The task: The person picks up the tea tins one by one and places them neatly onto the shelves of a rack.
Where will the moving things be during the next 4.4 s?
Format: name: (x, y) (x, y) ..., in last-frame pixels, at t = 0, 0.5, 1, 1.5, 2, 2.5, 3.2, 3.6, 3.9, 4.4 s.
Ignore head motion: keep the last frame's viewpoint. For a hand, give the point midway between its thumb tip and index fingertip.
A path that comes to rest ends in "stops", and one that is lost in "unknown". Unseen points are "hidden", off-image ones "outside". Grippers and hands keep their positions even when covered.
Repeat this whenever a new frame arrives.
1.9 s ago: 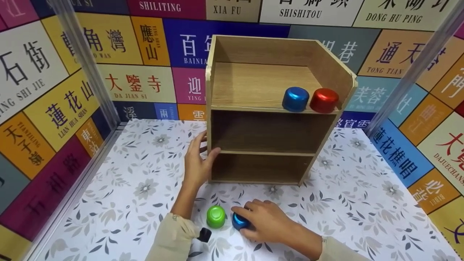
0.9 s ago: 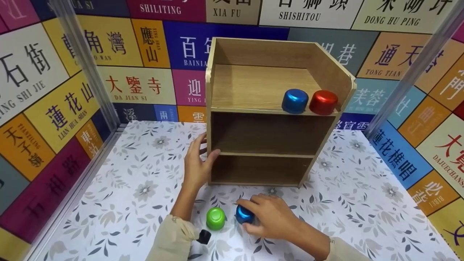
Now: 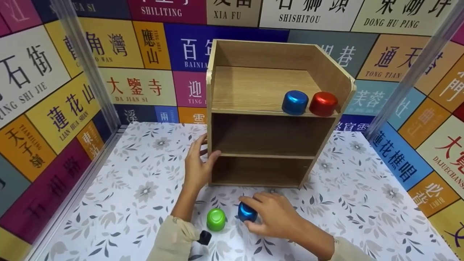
blue tea tin: (248, 212) (247, 211) (249, 208) (251, 200) (255, 192) (260, 183) (265, 168) (269, 160) (270, 156) (272, 148)
right hand: (246, 207) (245, 206) (246, 203) (248, 195) (252, 186) (257, 178) (261, 161) (265, 154) (266, 149) (269, 140)

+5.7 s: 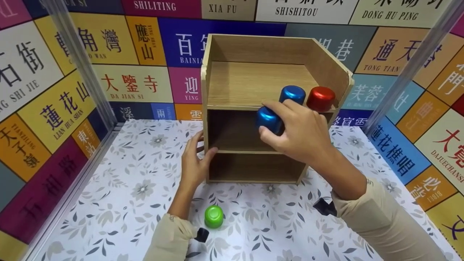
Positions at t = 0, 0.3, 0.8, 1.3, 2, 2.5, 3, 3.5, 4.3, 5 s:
blue tea tin: (269, 120) (267, 116) (266, 104) (266, 96) stops
right hand: (267, 113) (263, 108) (263, 96) (263, 87) (262, 89) (261, 91) (261, 91) (261, 88) (287, 92) (277, 131)

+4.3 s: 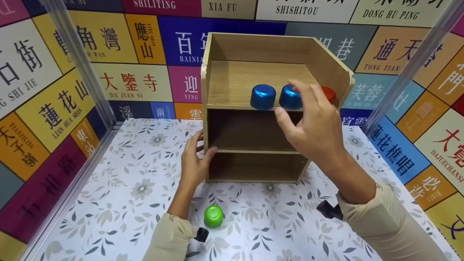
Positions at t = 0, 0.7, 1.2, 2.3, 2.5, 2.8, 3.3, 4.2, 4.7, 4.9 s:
right hand: (287, 91) (277, 131) (253, 158) (219, 206) (217, 210) (215, 216) (214, 216) (214, 214) (217, 212) (218, 210)

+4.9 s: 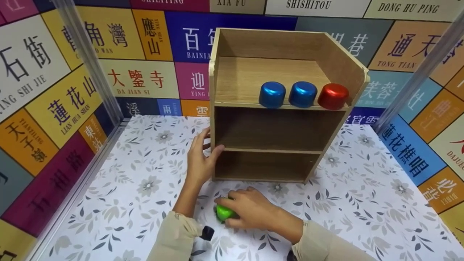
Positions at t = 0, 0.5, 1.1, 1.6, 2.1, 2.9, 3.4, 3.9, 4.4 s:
green tea tin: (225, 210) (231, 196) (238, 182) (239, 173) (241, 165) (241, 152) (240, 142) (240, 129) (238, 115)
right hand: (225, 208) (229, 194) (236, 178) (237, 167) (238, 160) (239, 146) (239, 135) (238, 122) (237, 108)

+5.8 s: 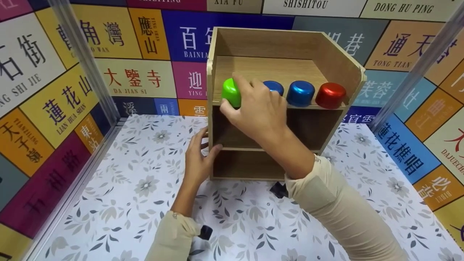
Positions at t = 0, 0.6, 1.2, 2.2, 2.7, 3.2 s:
right hand: (234, 85) (234, 86) (232, 86) (231, 86) (246, 83) (291, 153)

